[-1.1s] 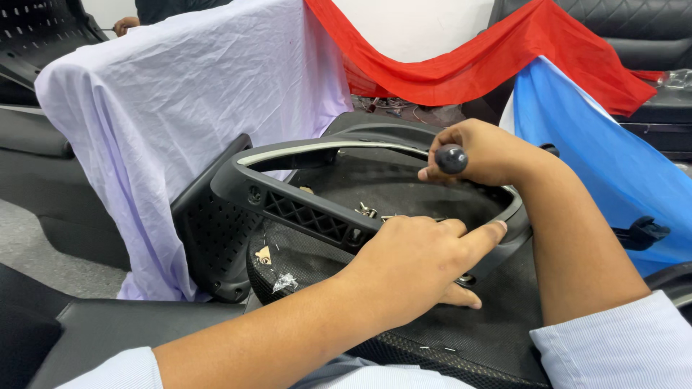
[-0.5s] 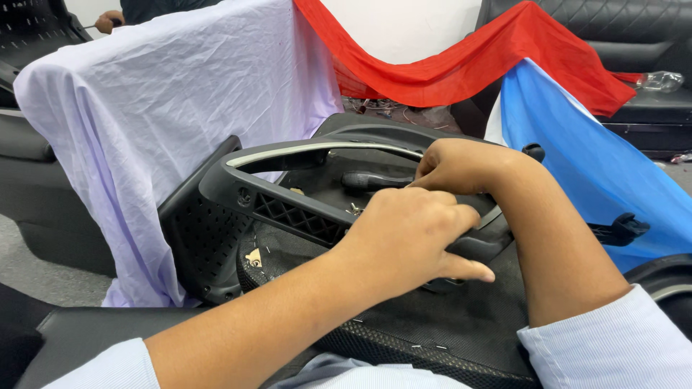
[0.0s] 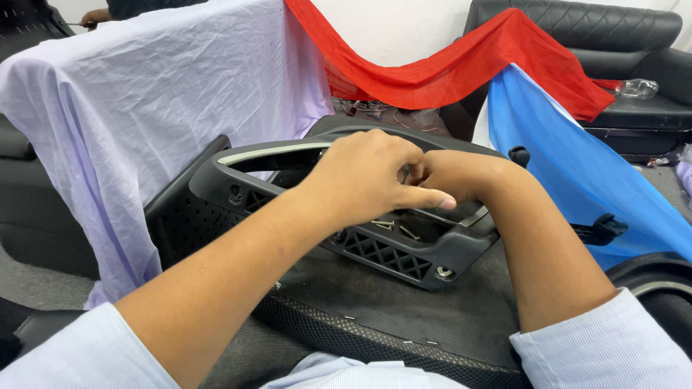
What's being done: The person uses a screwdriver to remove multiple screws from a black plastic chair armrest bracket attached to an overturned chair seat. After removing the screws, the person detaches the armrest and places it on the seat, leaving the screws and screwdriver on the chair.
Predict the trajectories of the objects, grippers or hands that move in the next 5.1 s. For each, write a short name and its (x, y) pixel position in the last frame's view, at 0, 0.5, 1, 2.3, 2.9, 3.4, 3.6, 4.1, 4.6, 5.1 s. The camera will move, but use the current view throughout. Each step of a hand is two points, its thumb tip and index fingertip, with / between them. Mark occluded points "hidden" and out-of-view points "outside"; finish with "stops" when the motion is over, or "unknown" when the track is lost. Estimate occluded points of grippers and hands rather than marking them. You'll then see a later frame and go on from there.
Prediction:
black-handled screwdriver: (394, 178) (409, 176) (428, 175) stops
metal screw: (410, 232) (410, 232) (410, 232) (410, 232) (410, 232) (410, 232) (410, 232) (410, 217) (393, 225) (394, 218)
left hand: (450, 213)/(403, 182) (393, 198)/(371, 132) (393, 199)/(371, 107) (394, 131)/(368, 170) (370, 104)/(330, 163) (388, 127)/(340, 178) (364, 213)/(347, 193) (345, 220)/(349, 218) (355, 226)/(353, 214) (347, 233)/(356, 207)
right hand: (406, 203)/(405, 196) (397, 202)/(405, 192) (396, 190)/(414, 107) (418, 144)/(406, 149) (456, 108)/(459, 178) (450, 113)/(460, 178) (414, 162)/(417, 182) (409, 209)/(404, 213) (403, 217)/(387, 216) (410, 214)/(396, 214)

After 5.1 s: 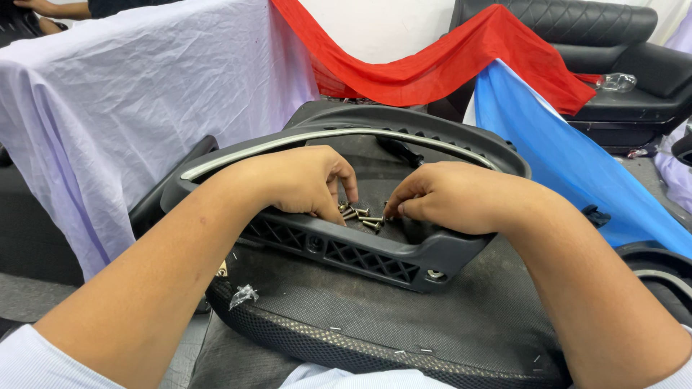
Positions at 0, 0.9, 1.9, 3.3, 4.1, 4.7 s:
black plastic chair armrest with silver trim: (319, 232) (319, 232) (315, 219) (375, 230) stops
left hand: (339, 232)/(347, 206) (332, 217)/(353, 187) (316, 206)/(291, 150) (379, 204)/(324, 136) (394, 97)/(353, 137) (399, 102)/(340, 181)
right hand: (400, 212)/(387, 212) (399, 226)/(382, 229) (411, 244)/(428, 223) (469, 207)/(471, 170) (476, 172)/(496, 161) (503, 174)/(493, 204)

